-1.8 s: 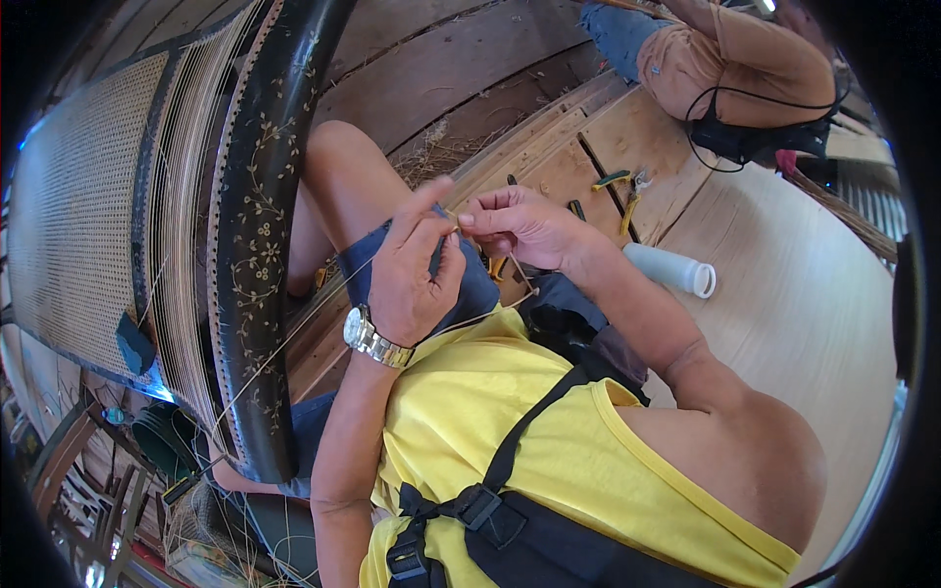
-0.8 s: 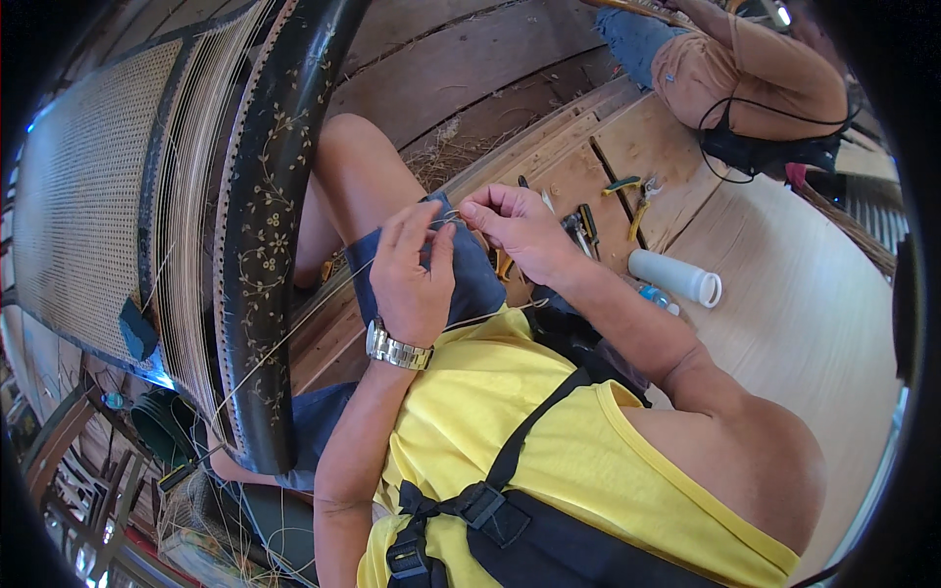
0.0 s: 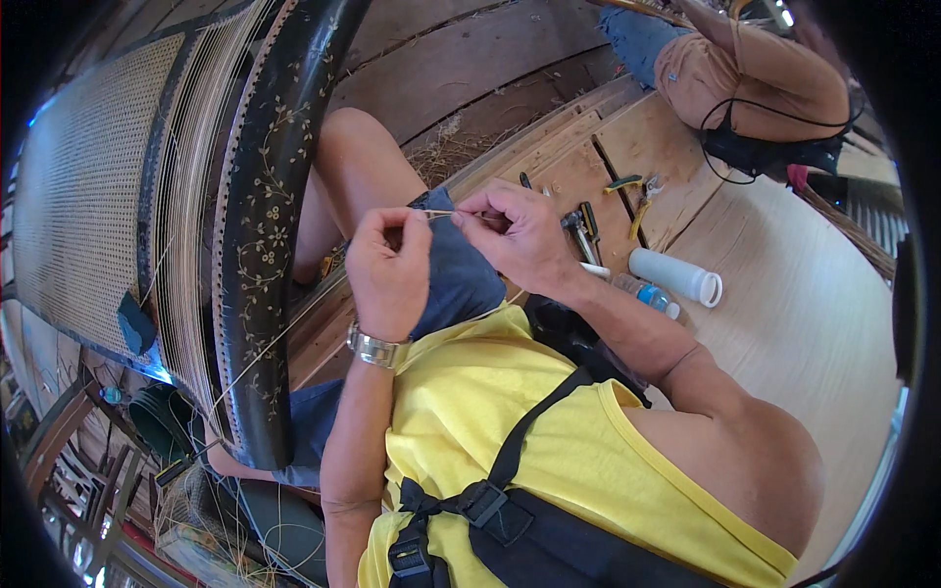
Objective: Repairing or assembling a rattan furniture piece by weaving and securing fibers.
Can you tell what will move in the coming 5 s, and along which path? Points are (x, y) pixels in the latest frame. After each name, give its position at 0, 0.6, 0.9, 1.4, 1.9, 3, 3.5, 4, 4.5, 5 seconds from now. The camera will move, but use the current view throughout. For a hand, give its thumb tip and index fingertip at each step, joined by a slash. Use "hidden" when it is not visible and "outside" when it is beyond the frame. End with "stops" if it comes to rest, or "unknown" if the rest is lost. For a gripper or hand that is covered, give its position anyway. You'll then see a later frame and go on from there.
thin rattan strand: (440, 213) (442, 221) (441, 221) (433, 228) (445, 230) (481, 179) (417, 244) (342, 308) (514, 168) (538, 183)
left hand: (422, 214)/(419, 218) (423, 220)/(422, 223) (425, 220)/(420, 220) (426, 227)/(425, 230) (430, 232)/(432, 236) (443, 196)/(460, 185) (522, 231)/(538, 235) (481, 200)/(474, 211) (508, 188)/(504, 188) (527, 197)/(521, 191)
right hand: (465, 222)/(464, 214) (465, 231)/(460, 225) (458, 236)/(456, 229) (444, 230)/(437, 220) (460, 236)/(455, 226) (538, 167)/(532, 165) (534, 165)/(538, 162) (535, 156)/(544, 151) (549, 161)/(545, 155) (559, 175)/(553, 166)

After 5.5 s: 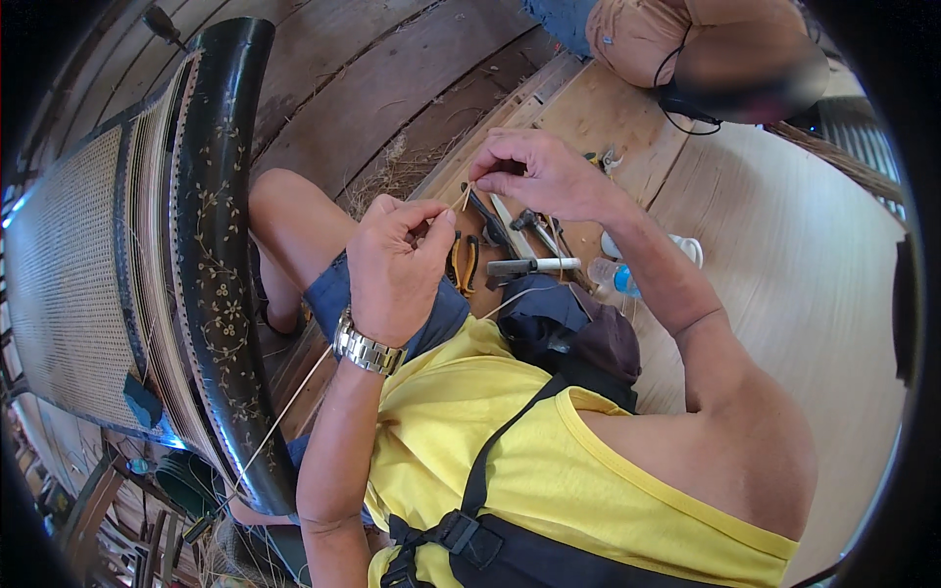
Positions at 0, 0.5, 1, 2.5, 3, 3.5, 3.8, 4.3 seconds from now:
thin rattan strand: (462, 198) (462, 202) (462, 206) (465, 230) (465, 221) (461, 219) (473, 219) (485, 222)
left hand: (447, 217)/(442, 212) (446, 217)/(438, 208) (451, 218)/(445, 216) (458, 237)/(460, 237) (453, 229)/(461, 229) (454, 232)/(460, 229) (465, 226)/(473, 226) (484, 229)/(487, 223)
right hand: (488, 186)/(483, 177) (483, 190)/(477, 181) (477, 205)/(471, 197) (481, 224)/(472, 216) (485, 230)/(481, 220) (478, 214)/(470, 211) (483, 209)/(483, 207) (496, 208)/(496, 209)

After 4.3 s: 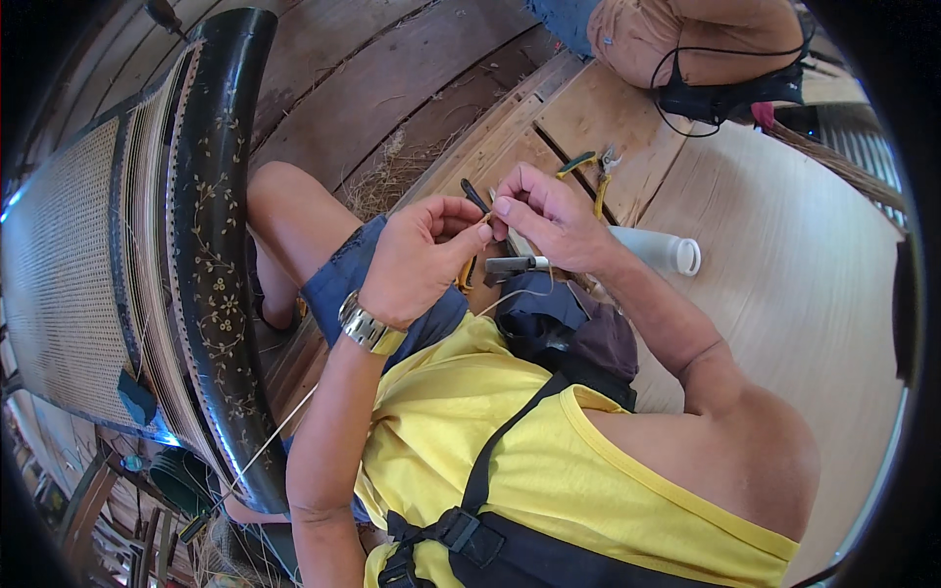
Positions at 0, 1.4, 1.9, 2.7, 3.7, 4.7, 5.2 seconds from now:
thin rattan strand: (487, 218) (483, 243) (468, 251) (474, 262) (476, 286) (488, 266) (497, 286)
left hand: (486, 225)/(488, 219) (465, 252)/(460, 250) (456, 268)/(451, 261) (464, 286)/(461, 250) (434, 304)/(433, 271) (466, 320)/(482, 290) (465, 364)/(473, 339)
right hand: (498, 204)/(498, 205) (485, 202)/(473, 198) (483, 255)/(485, 258) (494, 254)/(496, 265) (508, 260)/(516, 269) (503, 256)/(513, 261) (519, 270)/(535, 275)

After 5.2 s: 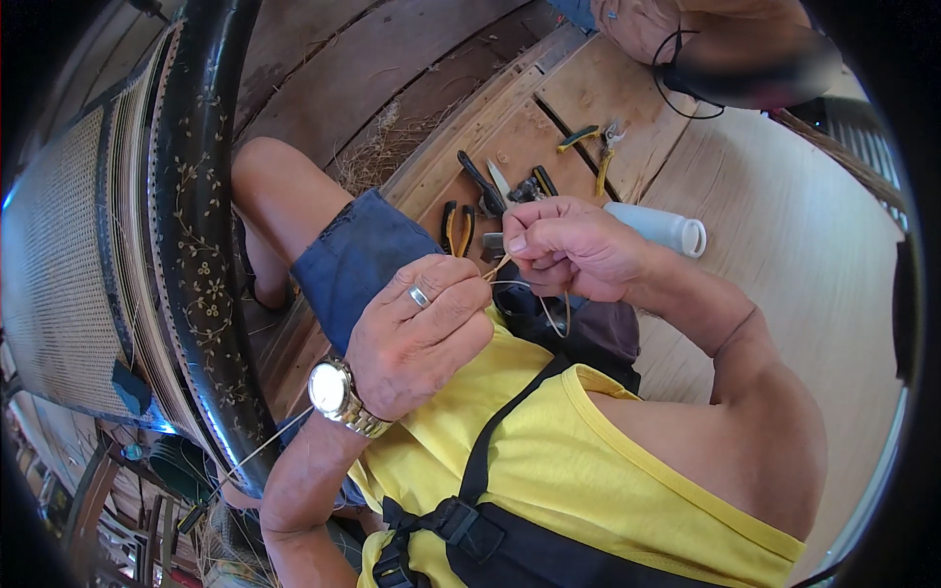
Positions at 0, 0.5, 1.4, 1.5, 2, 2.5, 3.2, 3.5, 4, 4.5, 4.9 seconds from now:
thin rattan strand: (497, 266) (492, 265) (494, 252) (491, 241) (481, 225) (477, 215) (471, 227) (469, 222) (465, 232) (474, 240) (475, 241)
left hand: (462, 348)/(471, 322) (460, 287)/(458, 262) (472, 263)/(478, 282) (467, 260)/(470, 278) (454, 232)/(464, 245) (451, 229)/(466, 244) (452, 241)/(464, 244) (449, 237)/(461, 243) (456, 246)/(464, 243) (467, 255)/(472, 249) (469, 258)/(466, 250)
right hand: (521, 249)/(539, 254) (527, 248)/(537, 256) (508, 253)/(505, 249) (514, 269)/(501, 249) (517, 229)/(527, 222) (490, 247)/(489, 200) (485, 259)/(472, 252) (484, 245)/(469, 229) (479, 237)/(470, 232) (483, 244)/(491, 230) (482, 250)/(487, 224)

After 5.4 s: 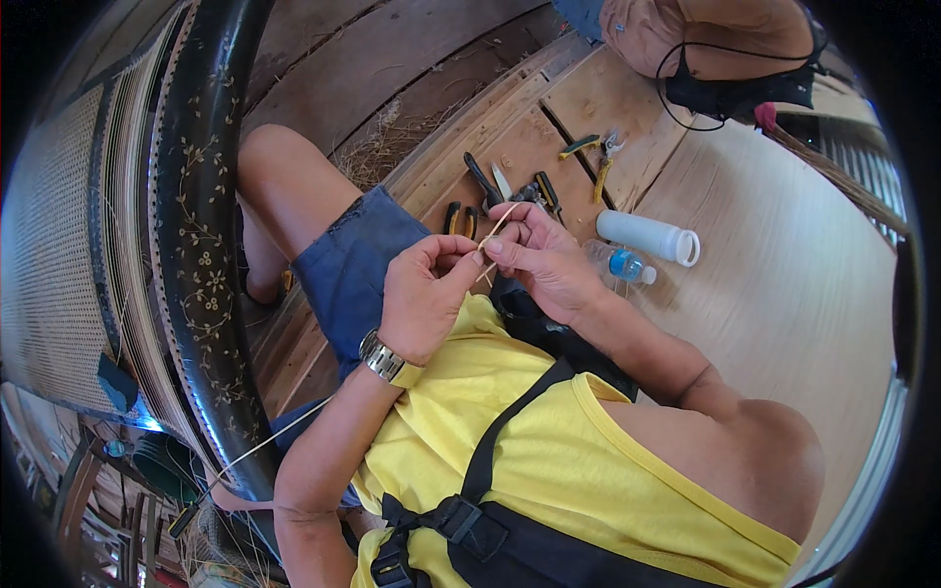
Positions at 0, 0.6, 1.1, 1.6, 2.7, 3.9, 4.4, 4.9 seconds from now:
left hand: (479, 255)/(475, 251) (479, 252)/(474, 248) (474, 258)/(474, 253) (469, 262)/(473, 259) (471, 234)/(463, 233) (487, 249)/(494, 241) (475, 254)/(479, 239) (471, 259)/(470, 243)
right hand: (494, 247)/(494, 218) (487, 246)/(487, 222) (497, 249)/(489, 236) (496, 255)/(491, 240) (506, 234)/(503, 233) (498, 234)/(490, 230) stops

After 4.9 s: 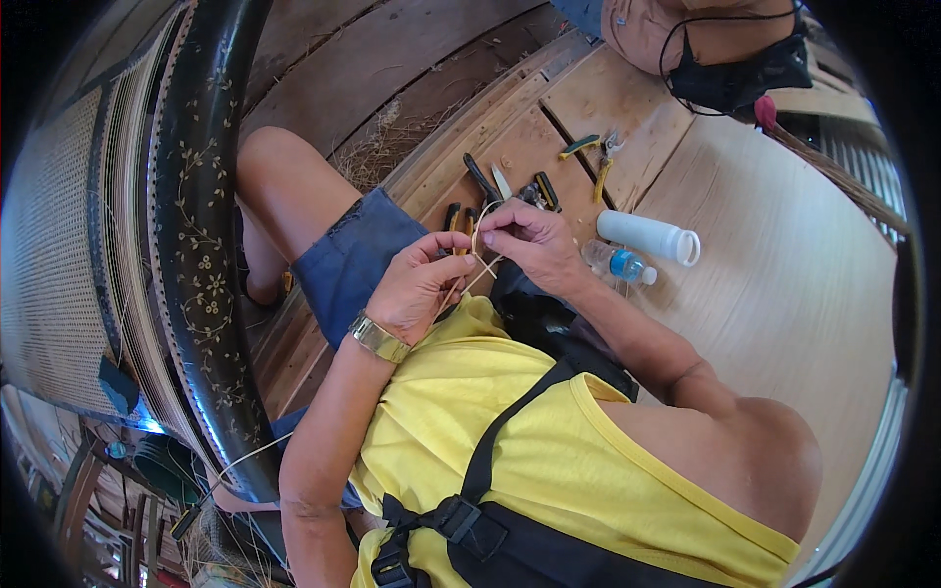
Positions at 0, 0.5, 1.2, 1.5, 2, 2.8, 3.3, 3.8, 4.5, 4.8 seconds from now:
thin rattan strand: (473, 243) (462, 244) (447, 234) (454, 232) (460, 237) (466, 232) (461, 237) (457, 238) (459, 249) (454, 251)
left hand: (470, 260)/(470, 244) (459, 259)/(459, 246) (442, 231)/(452, 230) (451, 237)/(455, 238) (460, 249)/(459, 246) (462, 239)/(464, 236) (460, 247)/(461, 244) (458, 246)/(458, 245) (449, 259)/(446, 254) (449, 262)/(450, 259)
right hand: (489, 239)/(483, 229) (461, 226)/(454, 222) (460, 220)/(453, 215) (461, 226)/(454, 222) (467, 231)/(460, 225) (477, 228)/(470, 220) (470, 237)/(459, 217) (467, 217)/(461, 222) (477, 209)/(472, 216) (459, 242)/(450, 241)

